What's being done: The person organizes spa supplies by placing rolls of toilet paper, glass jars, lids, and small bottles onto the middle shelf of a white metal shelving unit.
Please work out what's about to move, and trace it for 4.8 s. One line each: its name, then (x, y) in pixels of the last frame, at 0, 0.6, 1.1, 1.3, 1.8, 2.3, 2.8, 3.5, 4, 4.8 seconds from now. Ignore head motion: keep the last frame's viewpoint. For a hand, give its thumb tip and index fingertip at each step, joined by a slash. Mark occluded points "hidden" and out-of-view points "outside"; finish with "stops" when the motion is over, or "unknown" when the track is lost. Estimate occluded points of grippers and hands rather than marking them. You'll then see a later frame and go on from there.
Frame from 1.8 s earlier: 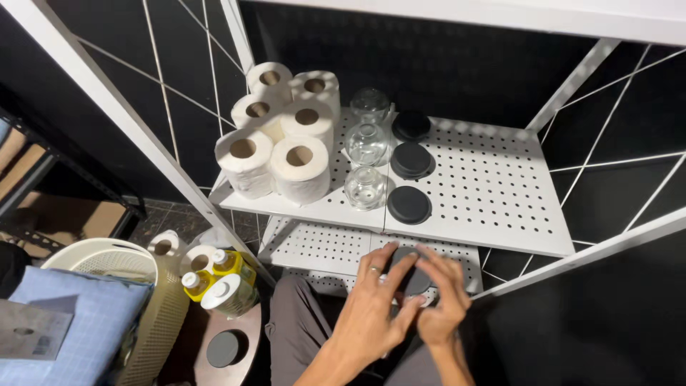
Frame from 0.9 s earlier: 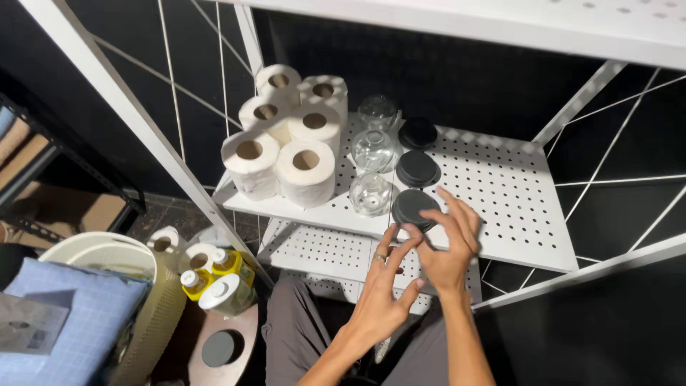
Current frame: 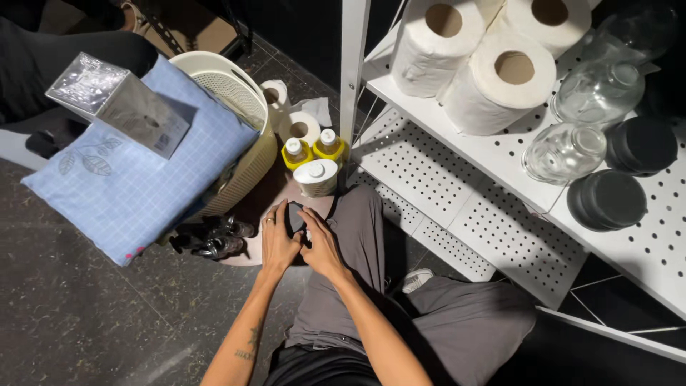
round black lidded jar: (295, 218) (304, 223) (455, 296) (603, 351) outside outside outside outside outside (667, 91)
left hand: (302, 234)/(286, 200) (312, 239)/(294, 205) (454, 311)/(460, 276) (570, 359)/(588, 304) outside outside outside (685, 108)/outside outside (592, 268)/(609, 243)
right hand: (303, 246)/(298, 211) (311, 246)/(310, 216) (435, 300)/(441, 276) (556, 341)/(566, 308) outside outside outside (680, 110)/outside (675, 108)/outside (579, 243)/(582, 225)

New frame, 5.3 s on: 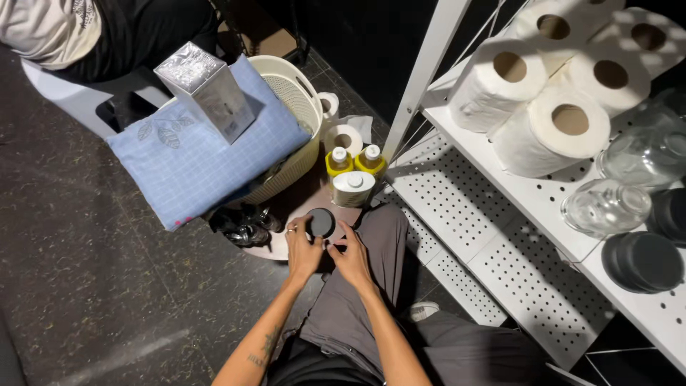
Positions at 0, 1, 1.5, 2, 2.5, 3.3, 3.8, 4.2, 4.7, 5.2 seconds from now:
round black lidded jar: (319, 223) (490, 298) outside outside outside outside stops
round black lidded jar: hidden (329, 227) (329, 227) (329, 227) (329, 227) (329, 227) (318, 225) (327, 232) (422, 286) outside
left hand: (320, 239)/(312, 217) (466, 293)/(468, 275) outside outside outside (495, 307)/(519, 280) (316, 244)/(314, 214) (331, 241)/(330, 215) (423, 301)/(435, 261) outside
right hand: (331, 246)/(340, 220) (466, 315)/(502, 291) outside outside outside (525, 298)/(518, 291) (349, 267)/(345, 256) (330, 257)/(325, 222) (425, 302)/(428, 277) outside

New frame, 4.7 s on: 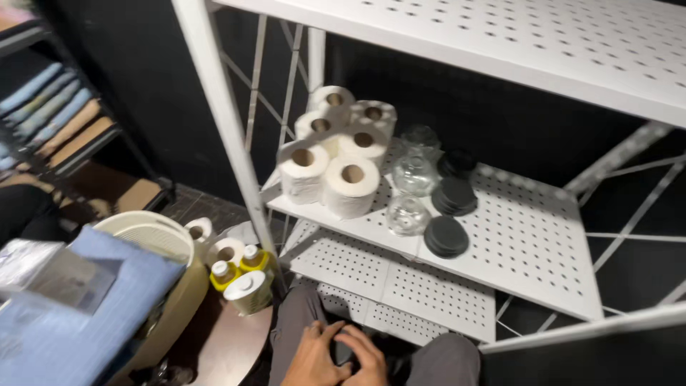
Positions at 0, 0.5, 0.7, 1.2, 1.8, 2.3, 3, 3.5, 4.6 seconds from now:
round black lidded jar: (342, 350) (475, 246) (465, 238) (465, 239) (455, 241) stops
small clear pump bottle: hidden hidden hidden hidden (164, 372) (164, 372) (164, 372) (164, 372) (436, 326)
left hand: (346, 363)/(342, 321) (478, 273)/(481, 235) (466, 255)/(464, 222) (459, 249)/(465, 222) (397, 344)/(401, 333) outside outside (214, 368)/(184, 367) (441, 339)/(430, 309)
right hand: (346, 362)/(338, 338) (478, 261)/(487, 241) (459, 255)/(471, 231) (450, 255)/(472, 230) (462, 286)/(471, 279) outside/(301, 371) outside/(219, 385) outside/(231, 375) (425, 341)/(439, 315)

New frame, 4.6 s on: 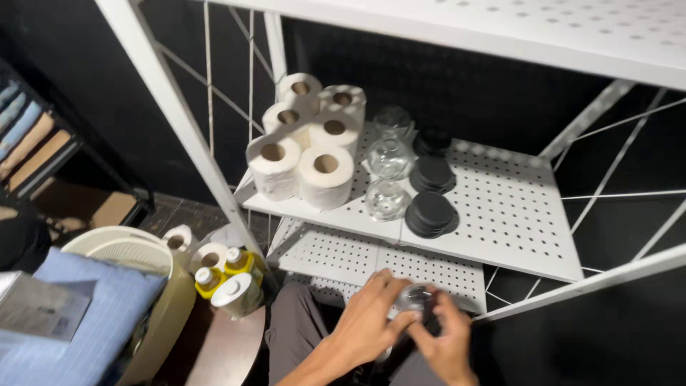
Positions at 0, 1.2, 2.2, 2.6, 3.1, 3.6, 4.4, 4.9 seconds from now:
small clear pump bottle: (414, 303) (484, 144) hidden hidden hidden (471, 156) stops
small clear pump bottle: hidden hidden outside outside outside (352, 340) (507, 174) (497, 160)
left hand: (422, 315)/(411, 286) (472, 139)/(467, 127) outside outside outside (350, 360)/(344, 327) (526, 205)/(494, 178) (529, 203)/(496, 173)
right hand: (410, 318)/(422, 291) (482, 157)/(502, 134) outside outside outside (352, 350)/(358, 329) (493, 183)/(508, 178) (482, 177)/(503, 160)

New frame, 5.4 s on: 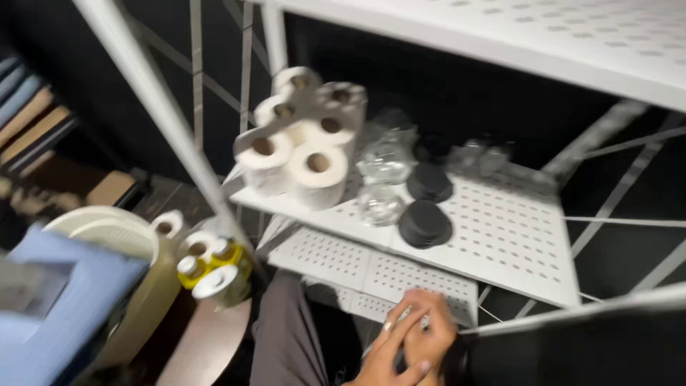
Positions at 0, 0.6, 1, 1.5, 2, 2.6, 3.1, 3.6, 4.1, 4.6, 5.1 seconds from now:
small clear pump bottle: outside outside outside outside (321, 321) (505, 215) (488, 183) (479, 180) stops
small clear pump bottle: hidden hidden hidden hidden hidden hidden hidden hidden hidden outside (126, 382)
left hand: (430, 363)/(422, 310) outside outside outside (308, 347)/(304, 321) (516, 274)/(502, 217) (516, 236)/(482, 187) (526, 286)/(499, 228) outside/(301, 364) outside outside
right hand: (419, 302)/(407, 302) outside/(198, 385) outside/(138, 385) outside/(158, 378) (306, 332)/(317, 302) (470, 219)/(499, 223) (474, 193)/(493, 187) (491, 223)/(516, 216) (298, 376)/(287, 364) outside/(145, 382) outside

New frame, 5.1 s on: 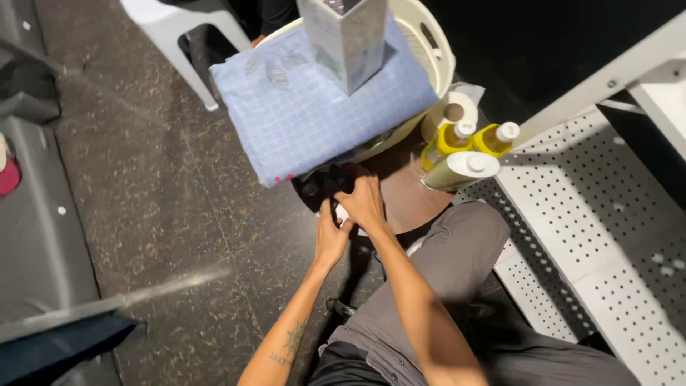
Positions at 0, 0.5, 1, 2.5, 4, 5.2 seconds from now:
small clear pump bottle: (345, 182) (399, 217) outside hidden hidden outside
small clear pump bottle: hidden (314, 181) (314, 181) (314, 181) (352, 192) outside
left hand: (350, 219)/(332, 196) (391, 240)/(386, 206) outside (521, 329)/(534, 323) (360, 199)/(353, 192) outside
right hand: (337, 192)/(349, 194) (387, 222)/(404, 203) outside (518, 328)/(521, 303) (370, 192)/(371, 176) outside

